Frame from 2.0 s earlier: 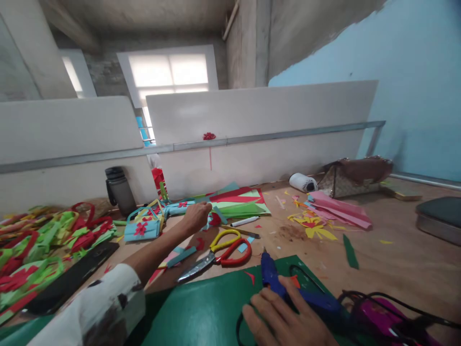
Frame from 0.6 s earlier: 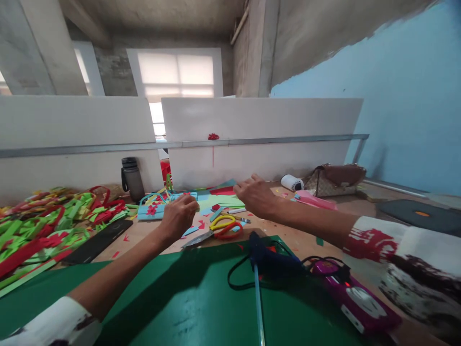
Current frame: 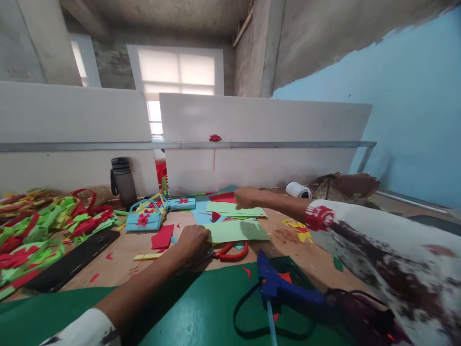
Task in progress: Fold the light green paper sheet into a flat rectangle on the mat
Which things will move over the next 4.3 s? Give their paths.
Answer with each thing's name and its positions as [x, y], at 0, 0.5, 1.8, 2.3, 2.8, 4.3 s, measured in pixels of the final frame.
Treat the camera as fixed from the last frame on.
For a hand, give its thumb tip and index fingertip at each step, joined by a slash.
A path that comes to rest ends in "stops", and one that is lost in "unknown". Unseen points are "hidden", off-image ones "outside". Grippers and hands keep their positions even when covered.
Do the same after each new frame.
creased light green paper sheet: [234, 209] hidden [227, 206] hidden hidden [231, 176]
stack of light green paper: [236, 232] [236, 229] [239, 230] [238, 230] [238, 230] [256, 235]
left hand: [207, 246]/[207, 236] [207, 248]/[205, 245] [208, 245]/[205, 245] [208, 247]/[205, 246] [209, 244]/[206, 245] [198, 232]/[205, 209]

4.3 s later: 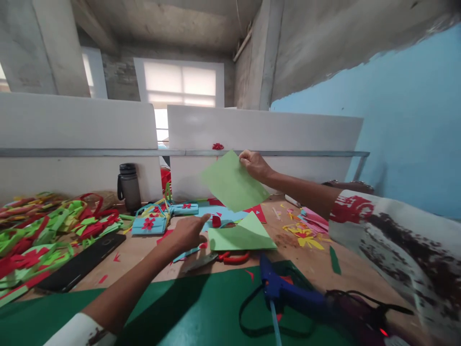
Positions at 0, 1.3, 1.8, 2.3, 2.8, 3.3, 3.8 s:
creased light green paper sheet: [234, 183] [223, 290] [206, 294] [211, 271] [206, 260] [207, 281] [206, 316]
left hand: [203, 235]/[209, 213] [176, 270]/[177, 257] unknown
right hand: [234, 159]/[235, 158] [281, 294]/[264, 265] [272, 279]/[251, 293] [265, 291]/[250, 283] [263, 290]/[250, 286] [273, 284]/[267, 283] [281, 286]/[273, 290]

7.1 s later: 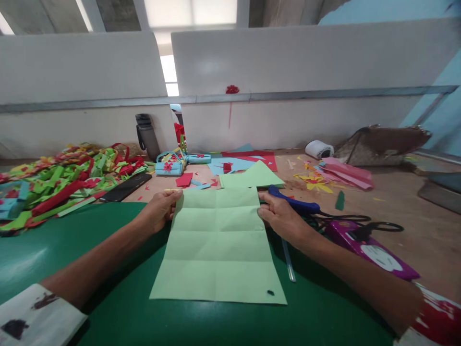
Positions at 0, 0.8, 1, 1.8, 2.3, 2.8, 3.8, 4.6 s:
creased light green paper sheet: [218, 242] [213, 244] [216, 221] [223, 243] [219, 241] [214, 243] [222, 212] [218, 220]
left hand: [189, 194]/[185, 199] [190, 205]/[184, 206] [187, 200]/[182, 201] [195, 203]/[189, 205] [192, 204]/[187, 206] [189, 206]/[186, 208] [184, 217]/[183, 201] [186, 224]/[184, 204]
right hand: [257, 211]/[245, 199] [260, 187]/[247, 193] [258, 189]/[252, 192] [252, 212]/[248, 195] [260, 205]/[249, 189] [264, 230]/[244, 222] [254, 223]/[250, 209] [250, 237]/[241, 236]

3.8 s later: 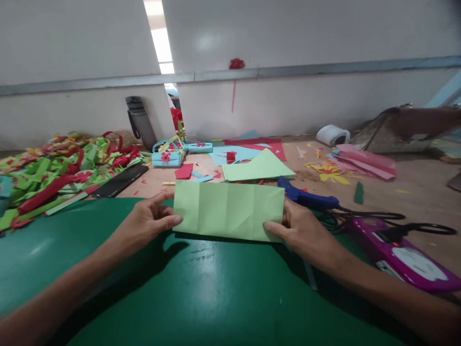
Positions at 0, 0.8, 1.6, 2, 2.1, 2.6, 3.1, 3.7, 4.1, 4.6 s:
creased light green paper sheet: [228, 210] [223, 219] [224, 219] [225, 219] [225, 218] [216, 223] [218, 222] [234, 223] [235, 225] [223, 190]
left hand: [184, 218]/[183, 197] [186, 223]/[184, 200] [233, 295]/[234, 239] [209, 274]/[198, 238] [208, 261]/[196, 246] [220, 239]/[227, 230] [223, 241]/[228, 230] [188, 237]/[202, 223] [223, 257]/[224, 232] [193, 191]/[195, 205]
right hand: [266, 223]/[260, 205] [261, 238]/[251, 237] [249, 283]/[249, 238] [284, 245]/[275, 250] [286, 247]/[277, 252] [275, 247]/[268, 247] [267, 247]/[264, 247] [270, 247]/[263, 246] [268, 249]/[260, 246] [280, 217]/[271, 212]

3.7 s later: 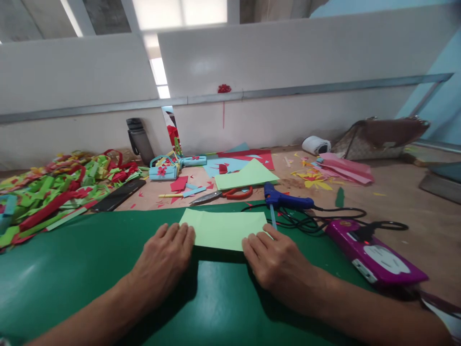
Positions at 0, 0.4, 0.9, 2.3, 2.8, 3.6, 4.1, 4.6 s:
creased light green paper sheet: [222, 230] [222, 231] [208, 198] [222, 249] [216, 245] [213, 238] [213, 234] [201, 240]
left hand: [180, 244]/[193, 231] [209, 260]/[211, 237] [182, 200]/[184, 213] [200, 216]/[198, 214] [186, 222]/[175, 198] [210, 270]/[212, 274] [218, 280]/[220, 285] [208, 267]/[215, 268]
right hand: [253, 250]/[248, 250] [250, 251]/[245, 250] [258, 220]/[252, 217] [241, 242]/[247, 249] [247, 236]/[237, 214] [236, 257]/[234, 241] [241, 279]/[232, 288] [251, 254]/[243, 266]

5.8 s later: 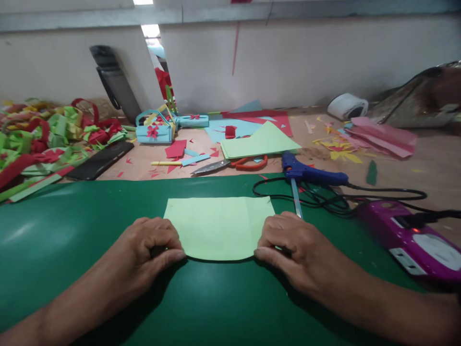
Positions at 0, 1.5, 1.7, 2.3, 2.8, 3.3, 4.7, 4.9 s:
left hand: [184, 250]/[174, 264] [221, 239]/[210, 253] [218, 238]/[209, 252] [213, 244]/[208, 258] [214, 242]/[208, 256] [215, 236]/[203, 255] [214, 236]/[205, 251] [213, 239]/[206, 248]
right hand: [254, 248]/[271, 263] [271, 237]/[284, 256] [271, 238]/[280, 256] [271, 246]/[282, 260] [268, 236]/[281, 253] [268, 235]/[279, 251] [273, 239]/[280, 252] [275, 236]/[268, 242]

